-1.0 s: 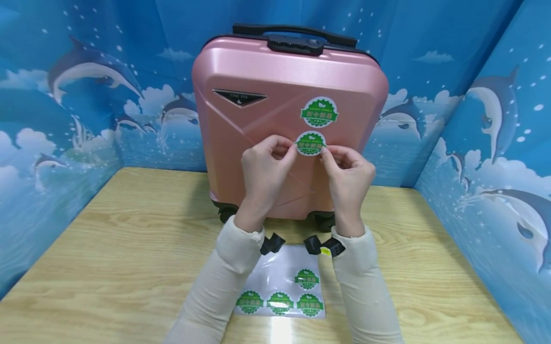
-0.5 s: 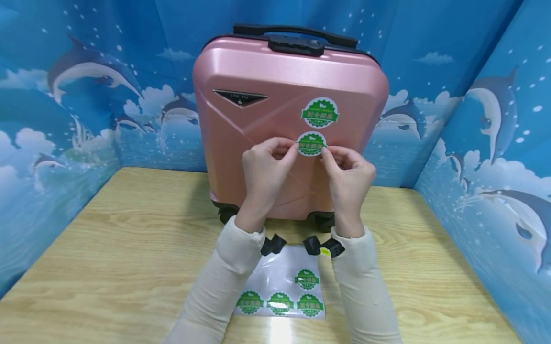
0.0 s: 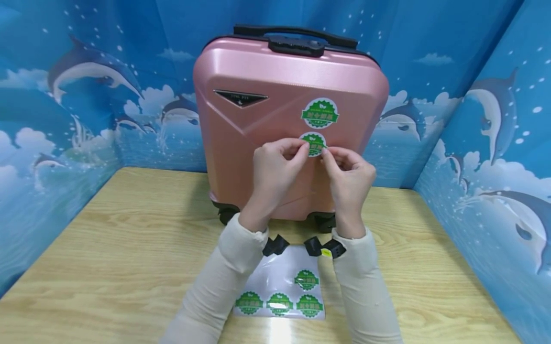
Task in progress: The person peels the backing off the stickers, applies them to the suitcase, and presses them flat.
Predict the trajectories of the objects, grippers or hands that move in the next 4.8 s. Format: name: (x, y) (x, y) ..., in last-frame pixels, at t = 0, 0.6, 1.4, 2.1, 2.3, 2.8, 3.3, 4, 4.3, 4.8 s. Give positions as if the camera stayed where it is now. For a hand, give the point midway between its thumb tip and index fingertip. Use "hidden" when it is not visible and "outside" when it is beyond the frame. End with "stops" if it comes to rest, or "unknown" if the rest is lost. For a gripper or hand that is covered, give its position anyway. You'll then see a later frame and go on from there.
left hand: (308, 144) (315, 142) (322, 143) (325, 145) (325, 145) (323, 153) (310, 179) (298, 209) (296, 216) (303, 243)
right hand: (324, 148) (325, 147) (325, 148) (329, 150) (331, 153) (332, 180) (323, 220) (318, 247) (317, 252) (320, 253)

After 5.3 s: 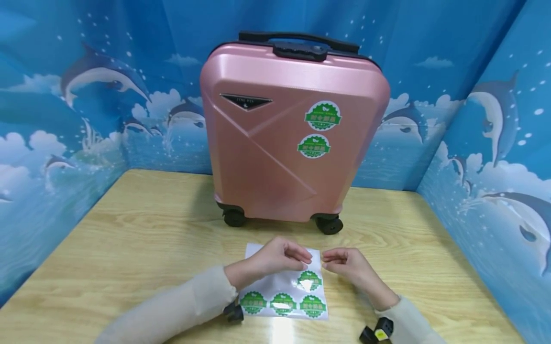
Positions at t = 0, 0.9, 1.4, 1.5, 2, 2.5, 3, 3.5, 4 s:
round green sticker: (309, 281) (309, 281) (309, 281) (309, 282) (308, 282) (304, 284) (304, 279) (302, 276) (300, 272)
white sticker backing sheet: (283, 281) (283, 281) (283, 281) (282, 279) (281, 278) (280, 279) (278, 275) (275, 271) (273, 263)
left hand: (308, 265) (311, 280) (311, 280) (310, 280) (311, 279) (308, 279) (307, 277) (306, 274) (303, 273)
right hand: (323, 262) (321, 262) (320, 268) (319, 269) (316, 272) (317, 273) (316, 267) (314, 265) (311, 265)

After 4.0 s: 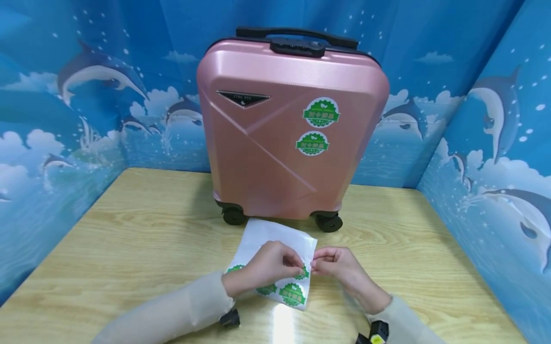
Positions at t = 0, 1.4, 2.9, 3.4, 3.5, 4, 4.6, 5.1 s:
round green sticker: (299, 270) (294, 263) (293, 262) (292, 261) (292, 260) (293, 256) stops
left hand: (302, 272) (299, 274) (299, 274) (294, 272) (292, 270) (291, 262) (290, 255) (290, 250)

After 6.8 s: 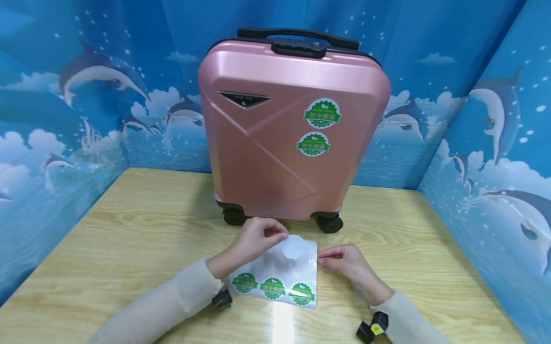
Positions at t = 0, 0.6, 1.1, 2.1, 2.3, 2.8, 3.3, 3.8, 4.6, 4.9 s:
round green sticker: (294, 247) (294, 240) (297, 237) (301, 231) (300, 230) (297, 223) (297, 223) (302, 225) (302, 223) (303, 217)
left hand: (287, 236) (286, 233) (289, 229) (295, 227) (297, 229) (298, 231) (296, 232) (288, 223) (289, 221) (290, 217)
right hand: (318, 259) (315, 247) (308, 238) (302, 232) (301, 232) (300, 231) (302, 231) (308, 230) (310, 227) (312, 221)

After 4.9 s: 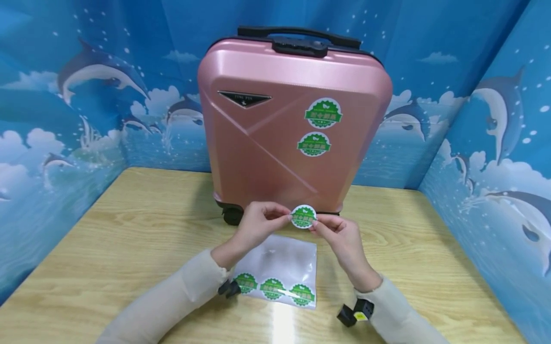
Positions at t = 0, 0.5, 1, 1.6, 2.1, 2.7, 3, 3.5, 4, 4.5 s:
round green sticker: (303, 217) (302, 202) (304, 188) (307, 178) (307, 172) stops
left hand: (291, 217) (290, 204) (291, 189) (294, 180) (295, 174) stops
right hand: (312, 222) (313, 204) (315, 191) (318, 181) (319, 176) stops

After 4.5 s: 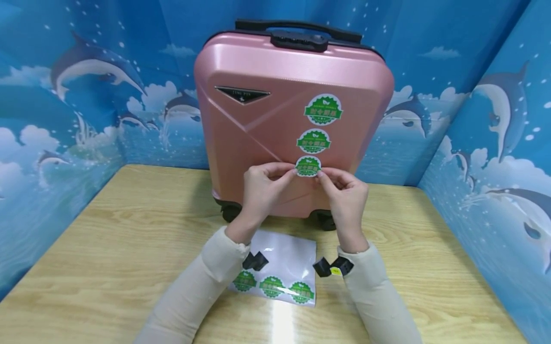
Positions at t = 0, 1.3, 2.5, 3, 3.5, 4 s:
left hand: (296, 169) (293, 168) (292, 168) (292, 168) (301, 165) (309, 166)

